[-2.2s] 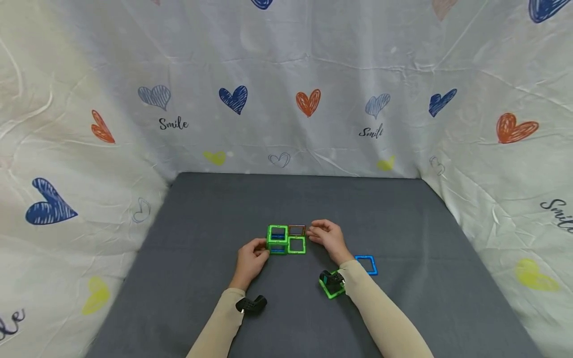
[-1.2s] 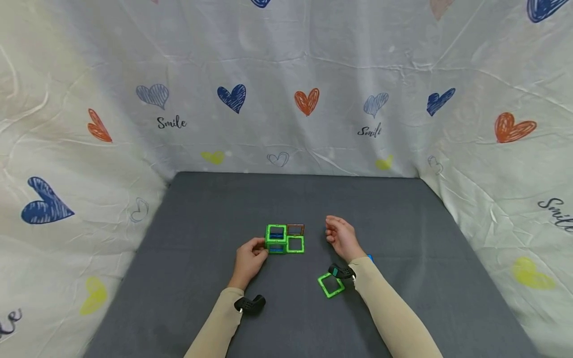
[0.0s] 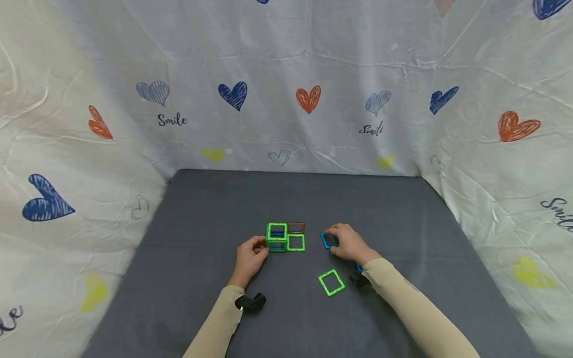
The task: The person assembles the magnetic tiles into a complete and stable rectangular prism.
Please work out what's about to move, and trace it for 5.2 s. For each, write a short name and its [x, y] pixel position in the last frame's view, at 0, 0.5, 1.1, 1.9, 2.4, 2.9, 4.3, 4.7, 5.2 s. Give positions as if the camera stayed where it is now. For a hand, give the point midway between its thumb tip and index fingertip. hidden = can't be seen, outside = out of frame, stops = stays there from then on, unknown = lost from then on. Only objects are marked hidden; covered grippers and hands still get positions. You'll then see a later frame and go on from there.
blue square magnetic tile: [330, 240] [331, 239] [326, 235] [324, 234] [315, 235] [308, 235] stops
right hand: [326, 240] [325, 242] [321, 234] [320, 226] [314, 226] [308, 227] [303, 224] stops

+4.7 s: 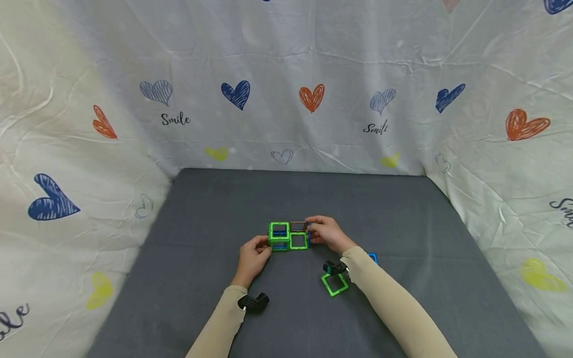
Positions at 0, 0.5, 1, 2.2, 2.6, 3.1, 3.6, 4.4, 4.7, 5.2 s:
blue square magnetic tile: [372, 260] [372, 260] [372, 260] [370, 263] [368, 262] [366, 262] [358, 257] [335, 233] [326, 222] [313, 221]
right hand: [305, 224] [306, 224] [328, 228] [363, 262] [363, 266] [361, 265] [355, 258] [332, 237] [323, 228] [308, 226]

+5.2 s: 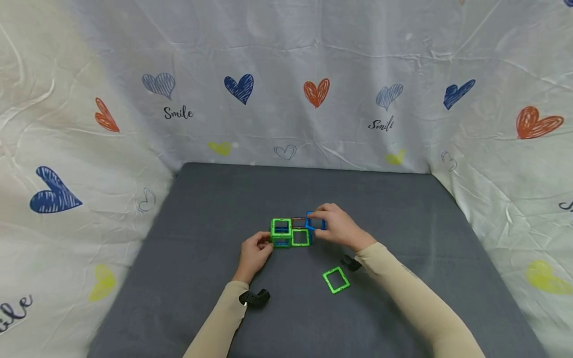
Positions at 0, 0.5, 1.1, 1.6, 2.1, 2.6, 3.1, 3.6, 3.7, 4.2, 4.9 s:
blue square magnetic tile: [316, 221] [305, 222] [301, 226] stops
left hand: [271, 240] [271, 240] [271, 240] [271, 240] [271, 240] [271, 240] [270, 240] [271, 240] [271, 240] [270, 241] [264, 221]
right hand: [311, 223] [300, 225] [296, 229] [296, 229] [297, 230] [297, 231] [297, 229] [297, 228] [297, 228] [297, 228] [318, 232]

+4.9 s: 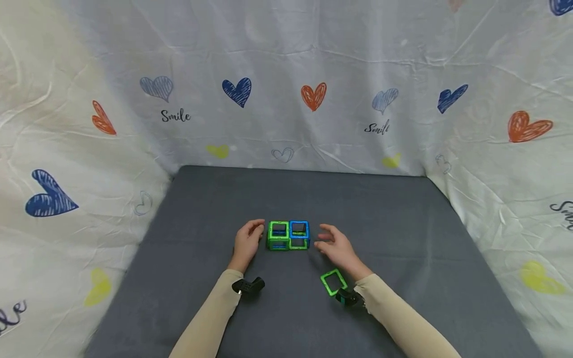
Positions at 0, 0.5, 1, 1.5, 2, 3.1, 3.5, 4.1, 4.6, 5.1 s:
green square magnetic tile: [334, 282] [334, 282] [334, 282] [334, 282] [334, 282] [334, 282] [334, 282] [332, 283] [328, 281] [320, 273]
left hand: [262, 223] [281, 220] [278, 225] [281, 238] [282, 242] stops
right hand: [316, 234] [314, 241] [313, 237] [306, 227] [299, 226] [312, 242] [324, 263] [322, 286] [324, 286] [315, 277]

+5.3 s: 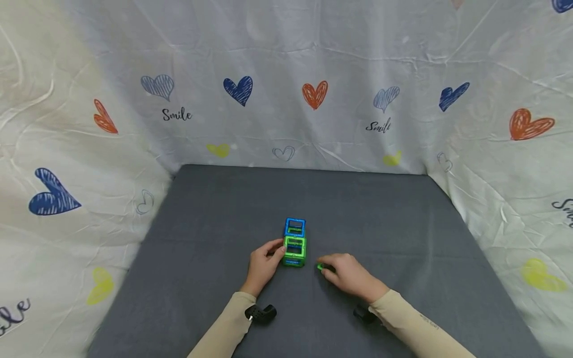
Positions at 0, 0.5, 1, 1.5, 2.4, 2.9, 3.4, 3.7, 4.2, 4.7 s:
green square magnetic tile: [321, 266] [323, 259] [326, 257] [317, 247] [309, 232] stops
right hand: [317, 268] [319, 258] [319, 249] [316, 236] [305, 224] [305, 223] [305, 224] stops

